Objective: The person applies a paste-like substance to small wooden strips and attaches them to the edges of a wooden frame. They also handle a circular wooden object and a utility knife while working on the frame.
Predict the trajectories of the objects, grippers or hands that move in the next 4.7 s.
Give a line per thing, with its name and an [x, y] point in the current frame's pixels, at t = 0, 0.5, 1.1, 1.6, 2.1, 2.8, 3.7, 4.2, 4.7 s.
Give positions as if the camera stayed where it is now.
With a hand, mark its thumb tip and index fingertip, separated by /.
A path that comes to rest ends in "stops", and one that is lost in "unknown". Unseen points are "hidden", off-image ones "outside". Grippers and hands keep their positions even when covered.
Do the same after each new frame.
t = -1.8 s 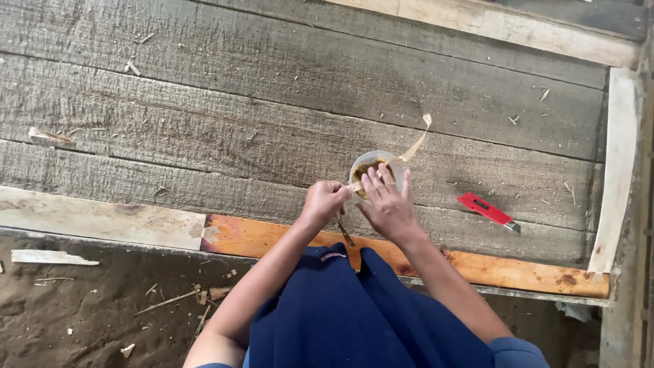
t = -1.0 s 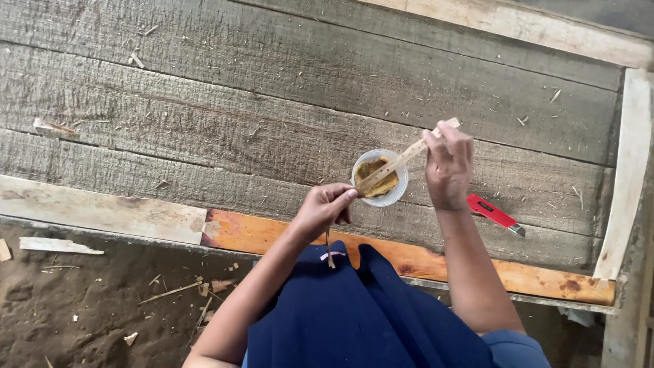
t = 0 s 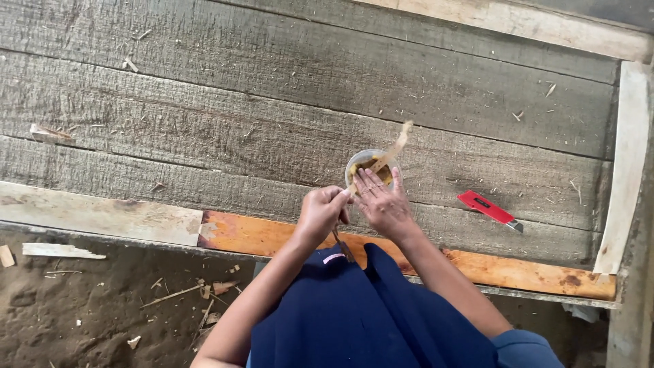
short strip of perforated brown tape: [356, 186] [254, 208] [319, 219] [386, 293] [347, 279] [367, 266] [367, 266] [356, 270] hidden
clear plastic cup with yellow-brown contents: [372, 172] [372, 172] [372, 172] [372, 172] [372, 172] [372, 172] [372, 172] [377, 173] [285, 150]
left hand: [348, 193]/[354, 206] [218, 271]/[224, 255] [269, 280]/[293, 263] [285, 276]/[301, 258] [281, 264]/[293, 253] [270, 270]/[285, 256] [225, 229]/[235, 222] [216, 223]/[221, 214] [215, 213]/[219, 198]
right hand: [354, 203]/[354, 179] [349, 203]/[355, 172] [360, 158]/[365, 137] [494, 336]/[495, 339] [330, 304]/[326, 301] [371, 270]/[363, 276] [374, 266]/[393, 278] [398, 189]/[417, 189] [307, 160]/[318, 140]

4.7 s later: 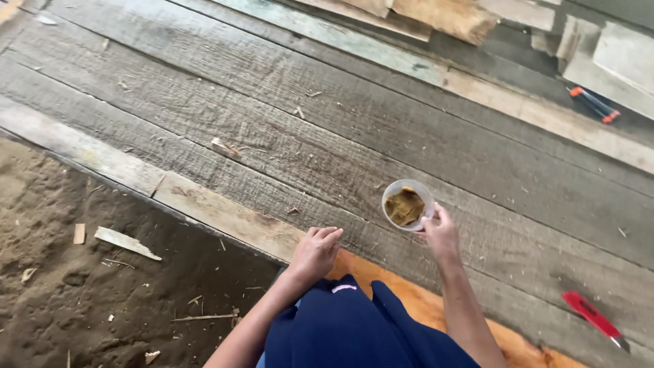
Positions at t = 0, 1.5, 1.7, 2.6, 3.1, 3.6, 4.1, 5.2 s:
clear plastic cup with yellow-brown contents: [407, 205] [362, 197] [351, 186] [181, 105] stops
left hand: [337, 244]/[343, 232] [314, 227]/[313, 217] [294, 225]/[297, 215] [102, 186]/[112, 181] [44, 131]/[55, 127] [43, 96]/[53, 93] outside outside
right hand: [423, 219]/[433, 204] [377, 212]/[382, 197] [364, 199]/[374, 184] [184, 84]/[192, 74] [132, 64]/[117, 46] [65, 16]/[68, 12] [71, 28]/[73, 28] outside

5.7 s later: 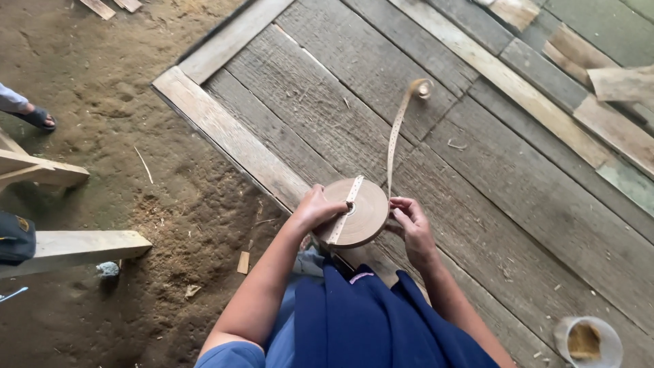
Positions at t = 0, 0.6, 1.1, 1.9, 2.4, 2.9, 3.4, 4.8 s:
large roll of brown tape: [350, 211] [416, 259] [442, 272] [480, 293] [457, 308] [472, 294] [466, 294] [479, 242]
left hand: [351, 212]/[325, 194] [410, 250]/[406, 253] [435, 237]/[438, 260] [438, 225]/[464, 258] [447, 276]/[438, 289] [439, 266]/[465, 268] [456, 254]/[462, 275] [446, 204]/[467, 216]
right hand: [396, 209]/[393, 199] [452, 255]/[464, 239] [465, 282]/[512, 250] [510, 298]/[531, 271] [480, 312]/[493, 289] [499, 298]/[529, 273] [496, 293]/[497, 261] [515, 254]/[532, 227]

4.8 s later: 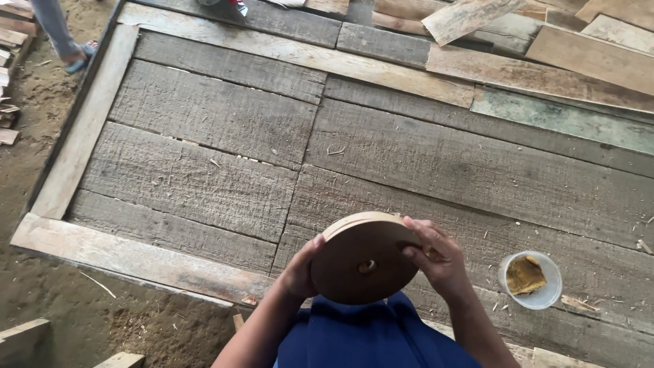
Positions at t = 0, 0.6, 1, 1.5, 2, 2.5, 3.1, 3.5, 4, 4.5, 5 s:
clear plastic cup with yellow-brown contents: [530, 279] [530, 279] [530, 279] [530, 279] [530, 279] [530, 279] [530, 279] [530, 279] [530, 279] [504, 242] [359, 62]
large roll of brown tape: [366, 260] [368, 203] [370, 169] [375, 103] [389, 13] [381, 20] stops
left hand: [322, 237]/[354, 232] [312, 190]/[350, 183] [320, 165]/[353, 155] [336, 122]/[359, 116] [390, 82]/[389, 63] [391, 136]/[392, 115] [399, 140]/[409, 142] [441, 4]/outside [396, 182]/[403, 171] [333, 180]/[339, 167] [363, 162]/[360, 146]
right hand: [405, 252]/[407, 220] [402, 207]/[414, 181] [401, 176]/[411, 161] [404, 112]/[409, 105] [401, 31]/[422, 17] [435, 88]/[444, 55] [429, 141]/[422, 124] [475, 97]/[485, 77] [475, 185]/[471, 167] [520, 250]/[521, 240] [372, 73]/[370, 65]

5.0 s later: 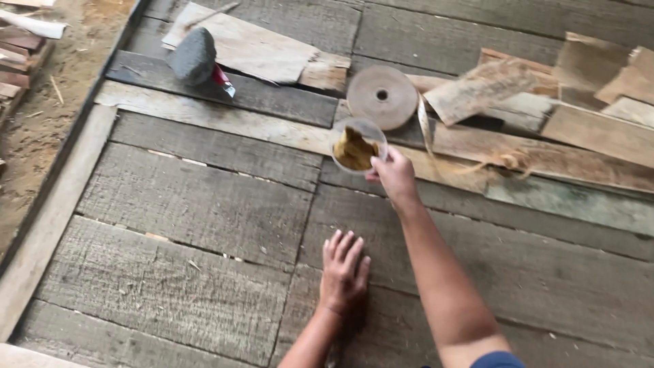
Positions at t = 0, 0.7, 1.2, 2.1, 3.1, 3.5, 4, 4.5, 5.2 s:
clear plastic cup with yellow-brown contents: [359, 146] [327, 97] [327, 97] hidden hidden hidden hidden hidden hidden
left hand: [366, 259]/[361, 241] [369, 254]/[367, 243] [407, 339]/[416, 331] outside outside outside outside outside outside
right hand: [374, 159]/[371, 150] outside outside outside outside outside outside outside outside

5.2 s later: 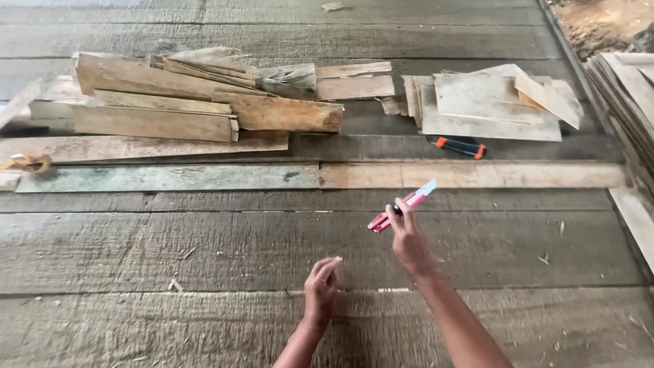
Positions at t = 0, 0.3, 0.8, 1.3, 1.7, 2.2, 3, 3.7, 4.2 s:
red utility knife: [402, 206] [380, 147] [369, 123] hidden hidden hidden hidden hidden hidden
small folded scrap of tape: [337, 260] [345, 153] [363, 156] hidden hidden hidden hidden hidden hidden
left hand: [335, 270]/[341, 262] [347, 165]/[348, 153] [360, 204]/[359, 186] outside outside outside outside outside outside
right hand: [399, 224]/[389, 207] [378, 154]/[374, 141] [409, 200]/[406, 192] [453, 363]/[447, 350] outside outside outside outside outside

